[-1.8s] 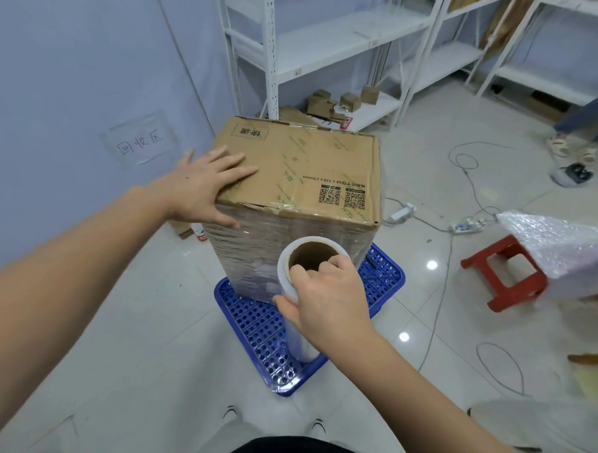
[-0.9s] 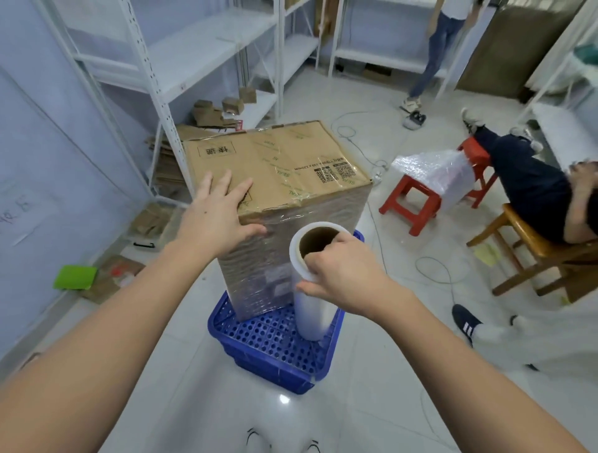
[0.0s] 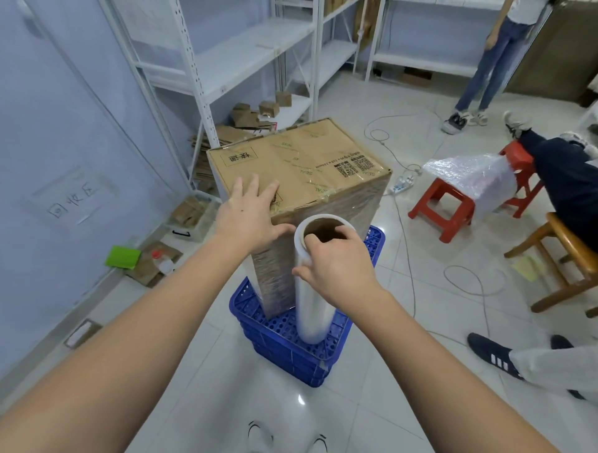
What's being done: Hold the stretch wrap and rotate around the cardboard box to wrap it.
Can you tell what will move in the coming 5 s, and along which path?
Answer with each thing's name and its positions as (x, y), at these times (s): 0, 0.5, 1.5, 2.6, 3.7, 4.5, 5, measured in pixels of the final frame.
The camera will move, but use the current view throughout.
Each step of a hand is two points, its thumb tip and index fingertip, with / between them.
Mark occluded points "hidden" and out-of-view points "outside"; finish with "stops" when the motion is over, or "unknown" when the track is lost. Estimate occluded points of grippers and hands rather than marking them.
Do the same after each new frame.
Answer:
roll of clear stretch wrap: (318, 280) (300, 278) (284, 297) (296, 305) (217, 314) (201, 292) (199, 291)
left hand: (299, 225)/(276, 174) (251, 253)/(273, 185) (282, 262)/(288, 194) (275, 262)/(300, 206) (277, 263)/(302, 208) (204, 250)/(236, 253) (192, 279)/(232, 266)
right hand: (293, 262)/(314, 251) (272, 248)/(304, 257) (268, 293)/(294, 291) (294, 286)/(317, 309) (212, 342)/(223, 331) (204, 323)/(202, 315) (179, 279)/(202, 281)

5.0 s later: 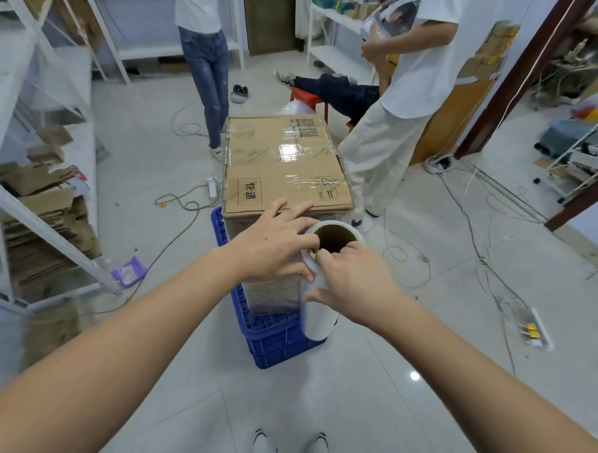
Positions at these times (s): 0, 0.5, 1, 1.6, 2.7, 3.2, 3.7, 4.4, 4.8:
roll of clear stretch wrap: (325, 280) (329, 280) (324, 292) (290, 299) (264, 300) (250, 295) (244, 287) (231, 266) (211, 268)
left hand: (317, 274)/(314, 250) (272, 226)/(267, 179) (291, 217)/(281, 173) (276, 219)/(267, 177) (237, 288)/(274, 245) (231, 293)/(266, 260) (241, 289)/(256, 255) (232, 247)/(272, 205) (247, 229)/(286, 201)
right hand: (302, 288)/(324, 269) (303, 269)/(333, 271) (304, 281)/(334, 280) (278, 313)/(292, 301) (267, 315)/(270, 299) (266, 303)/(265, 290) (219, 290)/(249, 270) (207, 245)/(236, 254) (212, 259)/(217, 275)

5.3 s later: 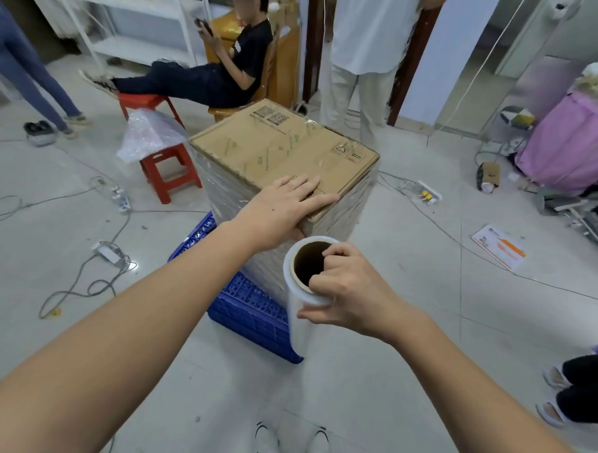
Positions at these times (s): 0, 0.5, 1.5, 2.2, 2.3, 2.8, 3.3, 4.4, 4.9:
roll of clear stretch wrap: (308, 297) (317, 304) (286, 274) (221, 264) (217, 260) (214, 241) (206, 236) (191, 231) (190, 211)
left hand: (300, 228)/(335, 190) (299, 238)/(331, 196) (266, 215)/(298, 167) (278, 215)/(306, 167) (277, 216)/(305, 167) (237, 199)/(279, 172) (217, 185)/(256, 156) (221, 179)/(257, 156) (226, 177)/(257, 152)
right hand: (300, 305)/(327, 295) (303, 296)/(311, 286) (285, 257)/(299, 278) (208, 254)/(231, 269) (205, 253)/(226, 264) (208, 236)/(226, 246) (210, 223)/(209, 234) (194, 252)/(188, 230) (208, 184)/(205, 206)

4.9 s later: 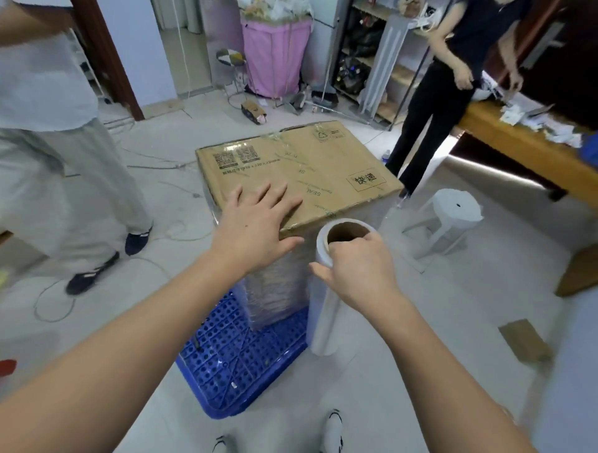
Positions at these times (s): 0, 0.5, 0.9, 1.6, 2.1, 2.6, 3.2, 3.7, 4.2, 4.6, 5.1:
roll of clear stretch wrap: (332, 288) (293, 315) (305, 314) (307, 309) (273, 303) (248, 316) (226, 314) (228, 322) (213, 301) (188, 287) (158, 271)
left hand: (305, 234)/(300, 190) (308, 235)/(302, 192) (308, 234)/(302, 191) (308, 222)/(300, 213) (240, 262)/(284, 219) (259, 259)/(299, 217) (268, 251)/(303, 219) (266, 264)/(301, 223) (229, 231)/(278, 192) (235, 225)/(279, 191) (236, 227)/(278, 191)
right hand: (304, 255)/(340, 267) (291, 330)/(309, 317) (308, 318)/(312, 305) (291, 289)/(323, 296) (265, 279)/(289, 296) (241, 319)/(271, 326) (229, 322)/(231, 318) (208, 308)/(226, 318) (206, 275)/(226, 300) (188, 290)/(189, 301) (141, 286)/(161, 283)

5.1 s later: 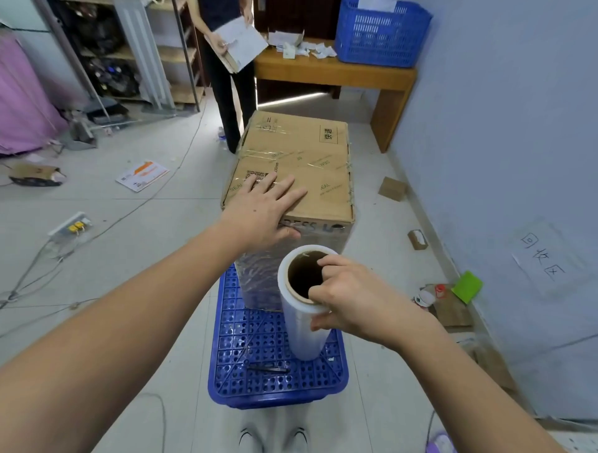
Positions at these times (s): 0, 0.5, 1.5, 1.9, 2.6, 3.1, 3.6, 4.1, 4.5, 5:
roll of clear stretch wrap: (307, 302) (320, 301) (315, 299) (290, 297) (222, 305) (203, 295) (214, 291) (193, 262) (170, 249) (170, 249)
left hand: (303, 231)/(306, 183) (304, 235)/(306, 185) (303, 237)/(303, 186) (255, 236)/(281, 191) (256, 227)/(277, 190) (255, 229)/(276, 192) (239, 238)/(274, 193) (241, 235)/(287, 200) (254, 229)/(287, 203) (233, 199)/(270, 174)
right hand: (312, 321)/(322, 304) (295, 303)/(322, 289) (296, 284)/(322, 293) (267, 268)/(300, 279) (215, 313)/(234, 304) (205, 308)/(210, 293) (183, 260)/(236, 269) (180, 270)/(188, 274) (169, 261)/(169, 255) (172, 226)/(184, 245)

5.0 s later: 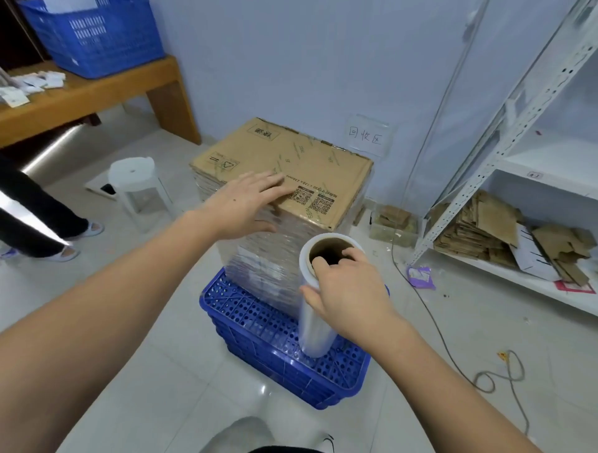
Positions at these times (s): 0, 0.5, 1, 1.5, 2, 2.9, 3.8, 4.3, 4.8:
roll of clear stretch wrap: (323, 295) (310, 279) (253, 278) (235, 271) (243, 272) (190, 245) (174, 252) (186, 230) (159, 211)
left hand: (277, 231)/(293, 184) (233, 197)/(255, 154) (247, 200)/(258, 157) (247, 203)/(258, 159) (231, 202)/(254, 164) (207, 214)/(248, 181) (205, 216)/(242, 178) (210, 207)/(246, 180) (214, 200)/(240, 177)
right hand: (300, 282)/(326, 282) (290, 254)/(320, 273) (242, 278)/(269, 279) (237, 269)/(250, 264) (236, 241)/(260, 261) (190, 249)/(195, 248) (177, 224)/(187, 246) (199, 209)/(199, 222) (148, 218)/(161, 215)

